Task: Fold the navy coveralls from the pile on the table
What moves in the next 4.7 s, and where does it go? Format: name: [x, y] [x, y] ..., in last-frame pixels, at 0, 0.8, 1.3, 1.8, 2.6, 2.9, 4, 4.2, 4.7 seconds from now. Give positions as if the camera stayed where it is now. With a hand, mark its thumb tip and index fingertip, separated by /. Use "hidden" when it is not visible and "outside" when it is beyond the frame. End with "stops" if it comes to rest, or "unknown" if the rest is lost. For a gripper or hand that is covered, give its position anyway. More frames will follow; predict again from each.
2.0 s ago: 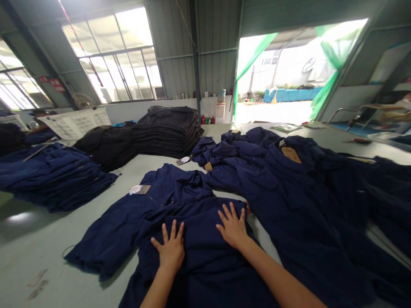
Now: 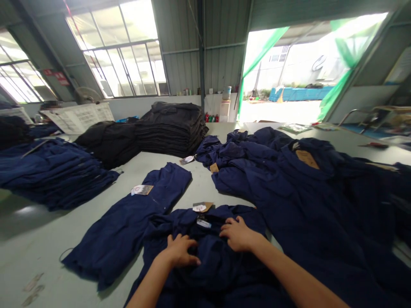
navy coverall: [205, 265] [206, 258] [205, 259] [204, 258] [207, 249] [207, 248] [203, 239] stops
left hand: [199, 266]/[199, 246] [176, 245]/[187, 235] [174, 243]/[178, 240] unknown
right hand: [229, 242]/[219, 237] [229, 238]/[215, 230] [230, 237]/[225, 237] [229, 240]/[218, 240] [230, 224]/[226, 222] [230, 219]/[225, 217] [204, 208]/[205, 208] [205, 206]/[205, 203] [222, 197]/[221, 197]

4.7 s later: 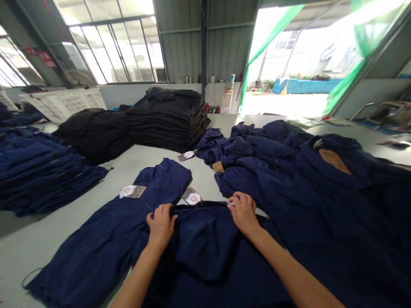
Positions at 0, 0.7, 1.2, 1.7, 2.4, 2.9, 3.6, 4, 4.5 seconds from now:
navy coverall: [205, 261] [207, 283] outside outside outside outside outside outside [205, 284]
left hand: [173, 216]/[176, 211] [200, 284]/[201, 252] outside/[209, 286] outside outside outside outside [153, 257]/[160, 254] unknown
right hand: [229, 205]/[227, 205] [226, 271]/[218, 246] outside/[228, 281] outside/[246, 301] outside outside outside/[272, 302] [225, 261]/[212, 234] [223, 259]/[214, 231]

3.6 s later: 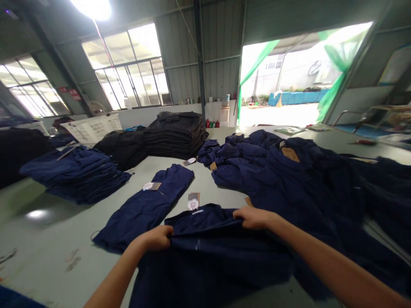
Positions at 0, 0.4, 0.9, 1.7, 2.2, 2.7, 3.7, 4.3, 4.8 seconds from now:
navy coverall: [212, 257] [208, 252] [214, 249] [209, 216] [212, 235] [209, 235] [206, 236] [209, 234] [213, 236]
left hand: [164, 245]/[173, 243] [171, 216]/[175, 218] unknown
right hand: [247, 225]/[237, 224] [216, 219]/[208, 205] [216, 221]/[211, 207] [235, 219]/[224, 215] [218, 256]/[216, 251] [220, 263]/[217, 256] [214, 271]/[214, 269] [212, 237]/[210, 230] [201, 243]/[200, 228]

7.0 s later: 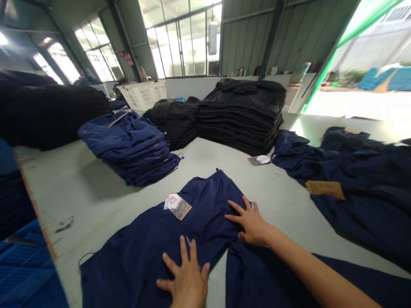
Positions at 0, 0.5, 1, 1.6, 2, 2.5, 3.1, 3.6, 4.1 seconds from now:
navy coverall: [302, 287] [302, 287] outside [269, 284] [233, 240] [224, 232] [263, 240] stops
navy coverall: [170, 244] [127, 231] [180, 198] stops
left hand: [198, 267]/[194, 241] [154, 237]/[151, 217] [255, 288]/[259, 246] [285, 289]/[275, 245] [274, 268]/[266, 233] [255, 272]/[244, 240] outside/[356, 300] outside unknown
right hand: [240, 237]/[225, 217] [203, 225]/[189, 210] [347, 302]/[316, 262] outside outside/[296, 280] [265, 287]/[261, 253] outside unknown

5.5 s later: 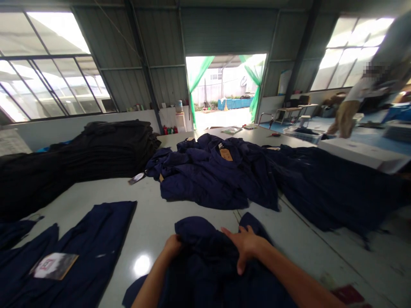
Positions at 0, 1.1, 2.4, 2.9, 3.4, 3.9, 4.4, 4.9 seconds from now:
navy coverall: [209, 265] [177, 194] [202, 261] [199, 262] [189, 253] [183, 268] [198, 259] [208, 262]
left hand: [187, 244]/[187, 237] [108, 185]/[118, 186] [156, 250]/[152, 243] [168, 294]/[165, 253] [163, 270]/[157, 239] [104, 286]/[104, 272] [129, 299]/[141, 272] [148, 256]/[152, 249]
right hand: [243, 277]/[221, 228] [231, 191]/[221, 180] [257, 231]/[252, 228] [196, 209]/[193, 198] [190, 194]/[183, 186] [181, 242]/[178, 237] [223, 226]/[222, 225] [234, 223]/[235, 224]

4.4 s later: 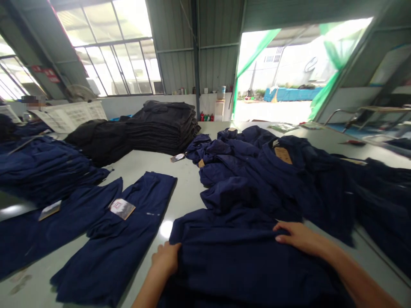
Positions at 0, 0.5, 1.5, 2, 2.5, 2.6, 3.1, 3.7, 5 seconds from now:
navy coverall: [241, 257] [251, 264] [232, 254] [246, 255] [230, 256] [225, 258] [214, 258] [229, 266] [228, 261]
left hand: [172, 258]/[180, 240] [188, 230]/[191, 225] [223, 246]/[226, 226] unknown
right hand: [277, 235]/[273, 233] [294, 238]/[291, 239] [279, 256]/[265, 230] [341, 247]/[316, 222] [277, 245]/[268, 227] [266, 247]/[259, 229] [242, 271]/[236, 244] [254, 283]/[242, 267] [253, 237]/[238, 230]

